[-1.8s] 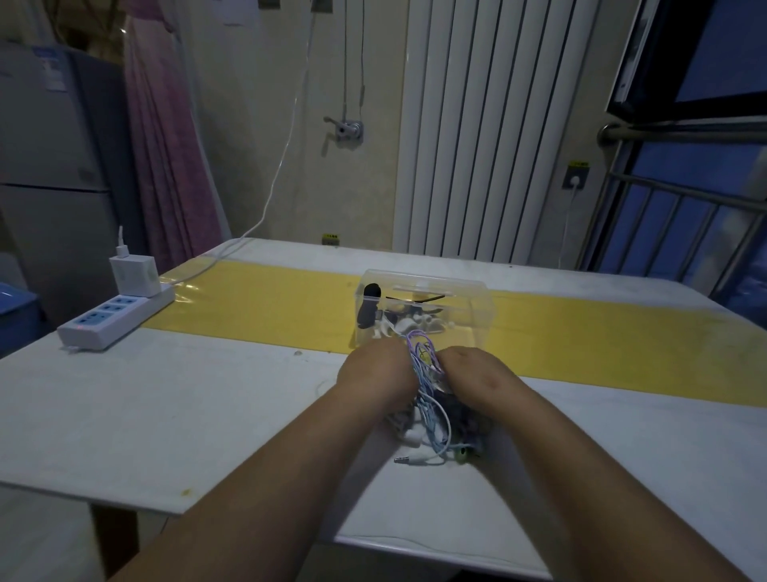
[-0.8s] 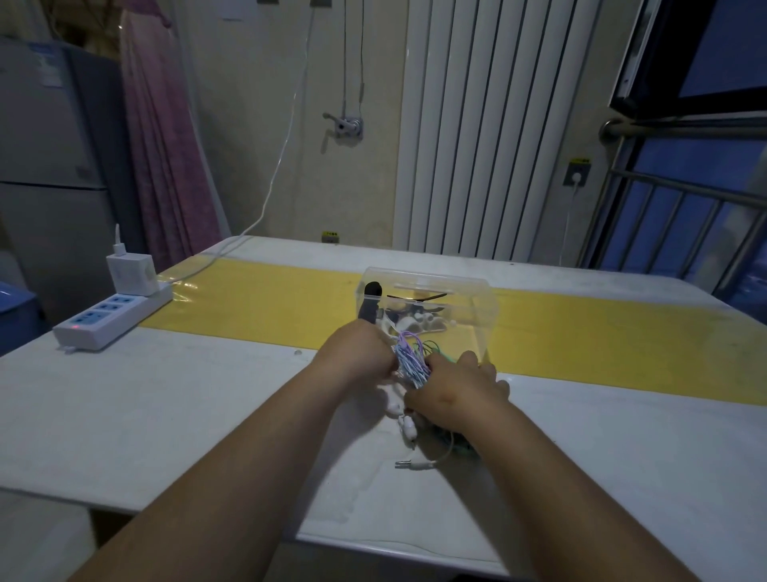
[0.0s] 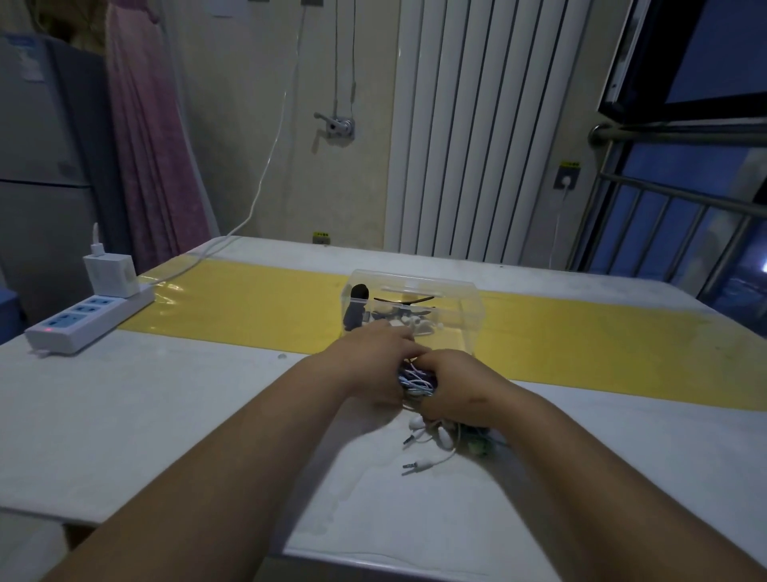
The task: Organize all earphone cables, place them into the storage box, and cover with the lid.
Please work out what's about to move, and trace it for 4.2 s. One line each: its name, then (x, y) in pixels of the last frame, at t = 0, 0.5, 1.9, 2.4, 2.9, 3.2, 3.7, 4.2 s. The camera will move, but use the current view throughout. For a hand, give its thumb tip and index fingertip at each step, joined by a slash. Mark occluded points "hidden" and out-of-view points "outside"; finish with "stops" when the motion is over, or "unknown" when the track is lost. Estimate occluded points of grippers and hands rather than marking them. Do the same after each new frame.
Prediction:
bundle of multicolored earphone cables: (416, 379) (392, 370) (393, 370) (394, 369) (400, 350) (405, 342) (403, 334) (414, 261)
left hand: (410, 390)/(430, 362) (387, 386)/(381, 370) (378, 371)/(378, 357) (376, 373)/(385, 356) (387, 342)/(381, 335) (391, 328)/(389, 316) (385, 326)/(379, 320) (389, 263)/(389, 263)
right hand: (418, 407)/(405, 382) (393, 387)/(386, 351) (418, 400)/(404, 380) (418, 388)/(410, 378) (407, 383)/(398, 375) (399, 387)/(393, 376) (402, 369)/(398, 361) (414, 274)/(413, 270)

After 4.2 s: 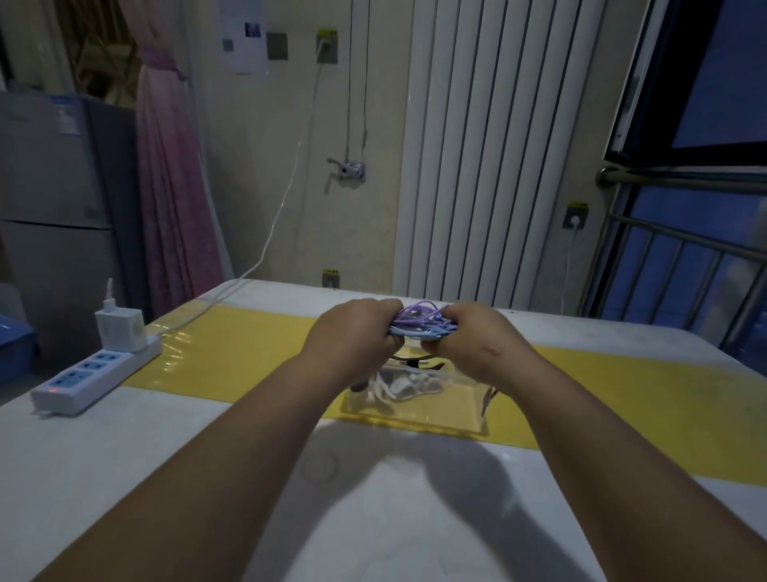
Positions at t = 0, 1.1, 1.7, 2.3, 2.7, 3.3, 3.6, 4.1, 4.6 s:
bundle of multicolored earphone cables: (422, 323) (409, 374) (419, 381) (409, 388) (408, 389) (416, 387) stops
clear hinged storage box lid with white handle: (420, 337) (420, 337) (420, 337) (420, 337) (420, 337) (420, 337) (420, 337) (420, 338) (425, 292)
left hand: (396, 326)/(396, 326) (400, 354)/(416, 314) (398, 369)/(388, 370) (397, 357)/(405, 352) (374, 374)/(385, 369) (396, 350)/(400, 349) (389, 314)/(393, 303) (386, 330)/(377, 320) (378, 334)/(359, 295)
right hand: (421, 337)/(421, 333) (431, 378)/(435, 379) (441, 376)/(451, 370) (412, 368)/(410, 364) (418, 372)/(423, 373) (431, 362)/(428, 351) (461, 332)/(450, 325) (465, 336)/(465, 354) (475, 338)/(497, 300)

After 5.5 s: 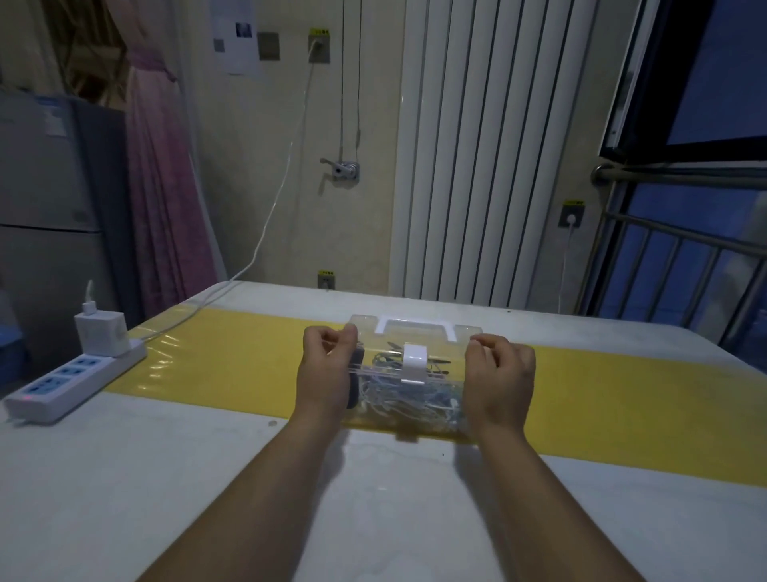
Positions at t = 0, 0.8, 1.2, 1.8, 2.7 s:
left hand: (345, 320)/(345, 338) (405, 370)/(373, 334) (405, 375)/(369, 334) (369, 339)/(361, 318) (347, 334)/(354, 320)
right hand: (477, 339)/(471, 335) (410, 372)/(430, 347) (412, 372)/(432, 347) (461, 348)/(456, 342) (474, 341)/(461, 334)

